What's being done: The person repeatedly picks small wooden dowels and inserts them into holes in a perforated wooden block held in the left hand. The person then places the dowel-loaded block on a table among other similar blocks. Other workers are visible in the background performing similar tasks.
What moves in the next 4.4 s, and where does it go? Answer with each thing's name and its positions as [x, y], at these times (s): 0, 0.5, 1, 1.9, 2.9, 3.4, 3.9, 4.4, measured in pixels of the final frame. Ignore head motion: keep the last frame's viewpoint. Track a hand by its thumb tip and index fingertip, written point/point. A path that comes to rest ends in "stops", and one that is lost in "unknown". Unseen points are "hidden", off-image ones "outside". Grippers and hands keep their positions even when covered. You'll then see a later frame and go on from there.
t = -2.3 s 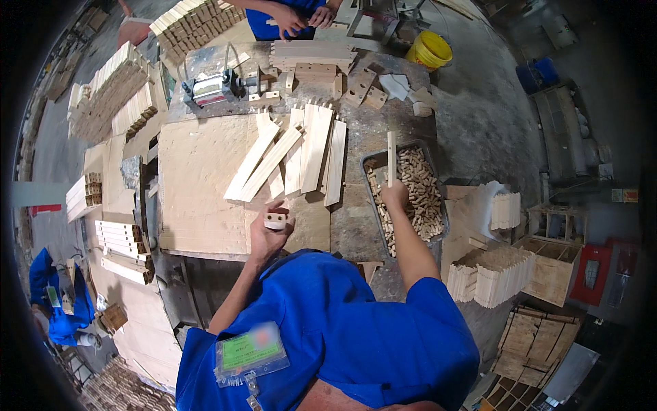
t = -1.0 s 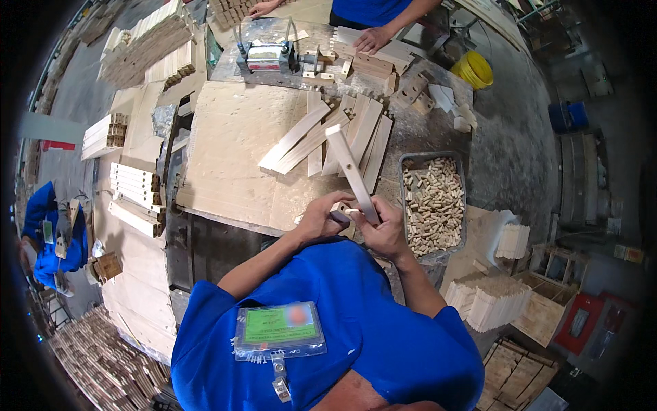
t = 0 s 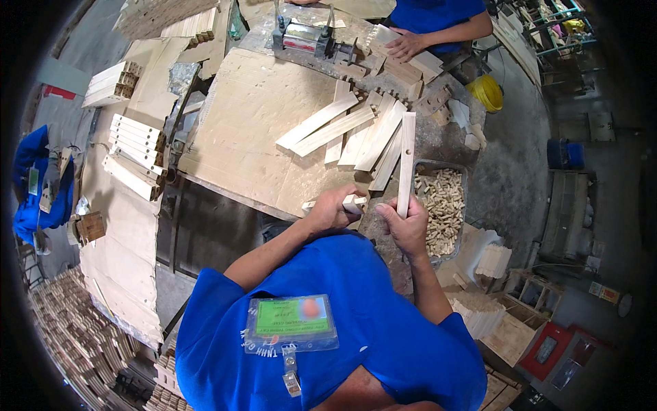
long wooden stick with a side hole: [407, 164] [356, 178] [343, 181] [470, 162] [406, 164] [394, 159] [389, 157] [387, 154]
bundle of drilled wooden slats: [130, 177] [130, 177] [130, 177] [130, 177] [130, 177] [124, 176] [123, 175] [118, 187]
wooden slat with end dowels: [350, 204] [350, 204] [350, 206] [329, 173] [327, 145] [326, 133] stops
left hand: [361, 215]/[363, 194] [363, 213]/[363, 195] [362, 215]/[363, 195] [341, 183]/[339, 170] [331, 116]/[306, 95] [146, 183]/[131, 194] [147, 182]/[137, 195] [132, 190]/[126, 204]
right hand: [378, 205]/[388, 206] [371, 213]/[374, 206] [368, 213]/[377, 209] [410, 223]/[406, 217] [394, 197]/[397, 203] [388, 189]/[390, 189] [384, 188]/[386, 186] [381, 186]/[383, 185]

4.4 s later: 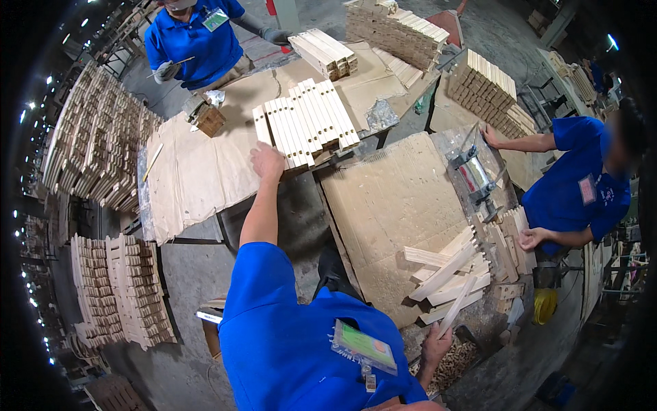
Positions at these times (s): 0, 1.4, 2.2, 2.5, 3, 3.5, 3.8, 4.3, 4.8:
long wooden stick with a side hole: [457, 306] [450, 304] [376, 292] [409, 287] [432, 290] [434, 308] [446, 384] [442, 379] [444, 375]
bundle of drilled wooden slats: [267, 128] [277, 125] [375, 300] [394, 295] [414, 299] [415, 294] [414, 294] [416, 298] [419, 304]
left hand: [275, 144]/[258, 145] [303, 147]/[268, 134] [389, 266]/[398, 288] [413, 275]/[397, 299] [392, 315]/[433, 276] [396, 314]/[437, 274] [397, 314]/[436, 271] [396, 319]/[435, 274] [403, 328]/[433, 281]
right hand: [435, 323]/[435, 323] [432, 320]/[433, 325] [361, 320]/[401, 276] [378, 315]/[425, 281] [390, 317]/[441, 287] [413, 327]/[417, 322] [432, 379]/[427, 381] [430, 379]/[428, 379] [429, 375]/[429, 377]

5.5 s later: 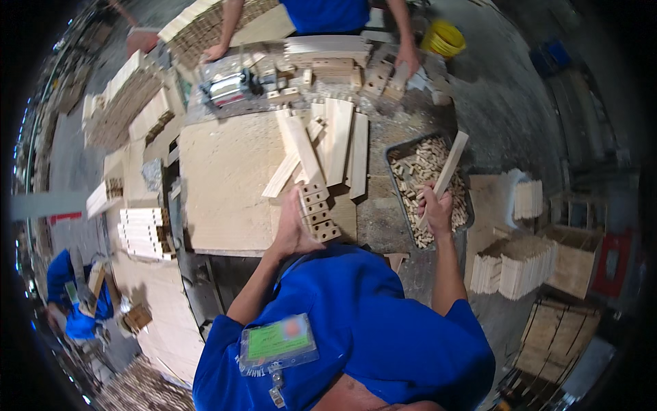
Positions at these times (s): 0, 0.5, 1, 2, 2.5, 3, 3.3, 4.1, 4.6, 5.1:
long wooden stick with a side hole: [450, 166] [300, 161] [286, 171] [297, 159] [269, 175] [360, 193] [348, 167] [327, 211] [298, 138] [316, 112]
bundle of drilled wooden slats: [318, 213] [322, 209] [319, 210] [314, 210] [311, 211] [301, 215] [300, 217] [298, 217] [303, 214] [303, 213]
left hand: [333, 240]/[302, 181] [336, 233]/[306, 180] [336, 229]/[303, 177] [331, 231]/[297, 184] [329, 233]/[294, 183] [323, 237]/[281, 186] [319, 235]/[281, 189] [319, 236]/[281, 191] [321, 234]/[282, 188] [328, 228]/[288, 194]
right hand: [424, 185]/[421, 187] [319, 188]/[321, 180] [315, 187]/[316, 181] [316, 185]/[313, 174] [304, 188]/[300, 179] [347, 240]/[347, 232] [363, 239]/[369, 217] [341, 231]/[345, 222] [298, 191]/[298, 182] [302, 157]/[304, 149]

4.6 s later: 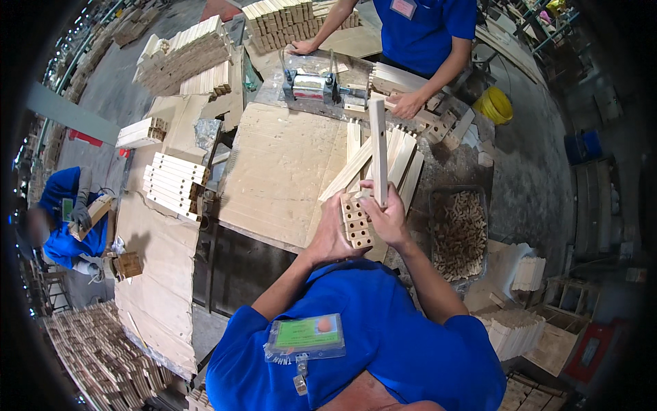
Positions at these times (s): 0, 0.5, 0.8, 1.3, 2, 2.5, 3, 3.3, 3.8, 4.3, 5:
long wooden stick with a side hole: [379, 152] [396, 136] [456, 175] [470, 221] [454, 211] [443, 208] [445, 182] [359, 175] [338, 194] [380, 160] [360, 179]
bundle of drilled wooden slats: [356, 220] [353, 220] [350, 220] [349, 220] [349, 219] [351, 220] [364, 220] [377, 221] [382, 226] [376, 222] [375, 224]
left hand: [366, 243]/[345, 190] [373, 240]/[344, 198] [367, 242]/[339, 193] [367, 237]/[346, 199] [366, 242]/[348, 202] [336, 201]/[353, 206] [379, 238]/[363, 200] [384, 238]/[375, 200] [388, 240]/[379, 199] [384, 240]/[373, 200] [381, 239]/[371, 202]
right hand: [363, 197]/[364, 190] [373, 170]/[375, 164] [430, 197]/[427, 205] [452, 238]/[454, 237] [445, 233]/[447, 227] [441, 230]/[445, 228] [428, 216]/[426, 212] [387, 204]/[390, 193] [387, 205]/[388, 198] [397, 196]/[403, 185] [388, 205]/[395, 201]

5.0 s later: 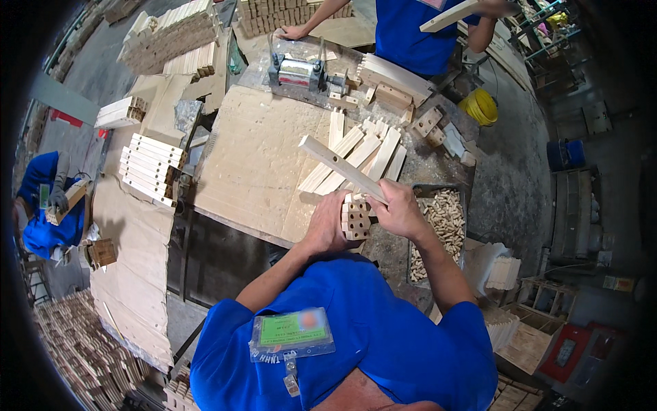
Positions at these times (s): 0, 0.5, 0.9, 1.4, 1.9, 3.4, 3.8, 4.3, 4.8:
long wooden stick with a side hole: [344, 170] [333, 163] [343, 165] [358, 168] [352, 151] [431, 186] [429, 176] [428, 171] [436, 173]
bundle of drilled wooden slats: [355, 217] [349, 214] [328, 211] [323, 212] [332, 213] [332, 218] [342, 216] [352, 213] [348, 215]
wooden slat with end dowels: hidden hidden hidden hidden [333, 189] [360, 170] stops
left hand: [361, 232]/[353, 194] [356, 232]/[346, 191] [345, 232]/[326, 186] [341, 233]/[325, 191] [348, 233]/[326, 187] [347, 234]/[334, 201] [343, 208]/[347, 200] [362, 231]/[359, 196] [362, 230]/[358, 200]
right hand: [370, 198]/[378, 194] [359, 196]/[368, 189] [381, 221]/[385, 205] [373, 222]/[375, 206] [340, 196]/[339, 186] [421, 206]/[425, 205] [414, 192]/[419, 192] [421, 188]/[424, 183] [427, 192]/[429, 195]

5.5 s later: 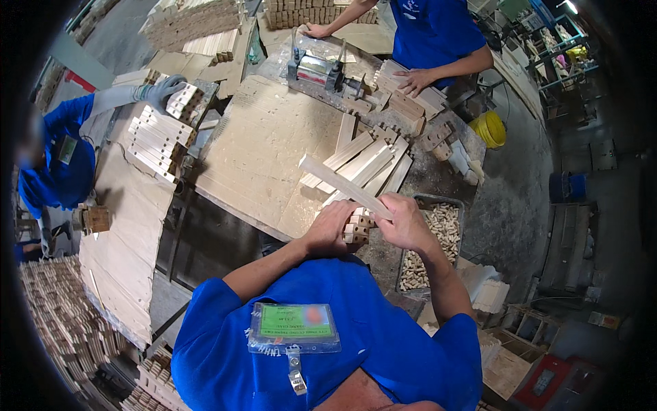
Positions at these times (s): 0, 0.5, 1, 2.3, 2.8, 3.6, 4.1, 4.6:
long wooden stick with a side hole: [346, 187] [343, 186] [364, 182] [339, 185] [351, 180] [363, 160] [414, 134] [435, 205]
bundle of drilled wooden slats: [357, 226] [360, 229] [353, 232] [344, 228] [318, 205] [334, 213] [315, 210] [323, 217]
wooden slat with end dowels: hidden hidden hidden hidden hidden [343, 199] [366, 173] [379, 174]
left hand: [360, 241]/[364, 208] [355, 241]/[365, 212] [354, 244]/[360, 213] [351, 240]/[349, 205] [333, 218]/[321, 181] [344, 227]/[336, 190] [328, 219]/[322, 192] [336, 228]/[335, 199]
right hand: [376, 214]/[380, 209] [376, 215]/[382, 212] [378, 215]/[380, 208] [365, 214]/[370, 204] [378, 223]/[381, 206] [347, 202]/[353, 195] [399, 165]/[407, 162] [428, 224]/[430, 226]

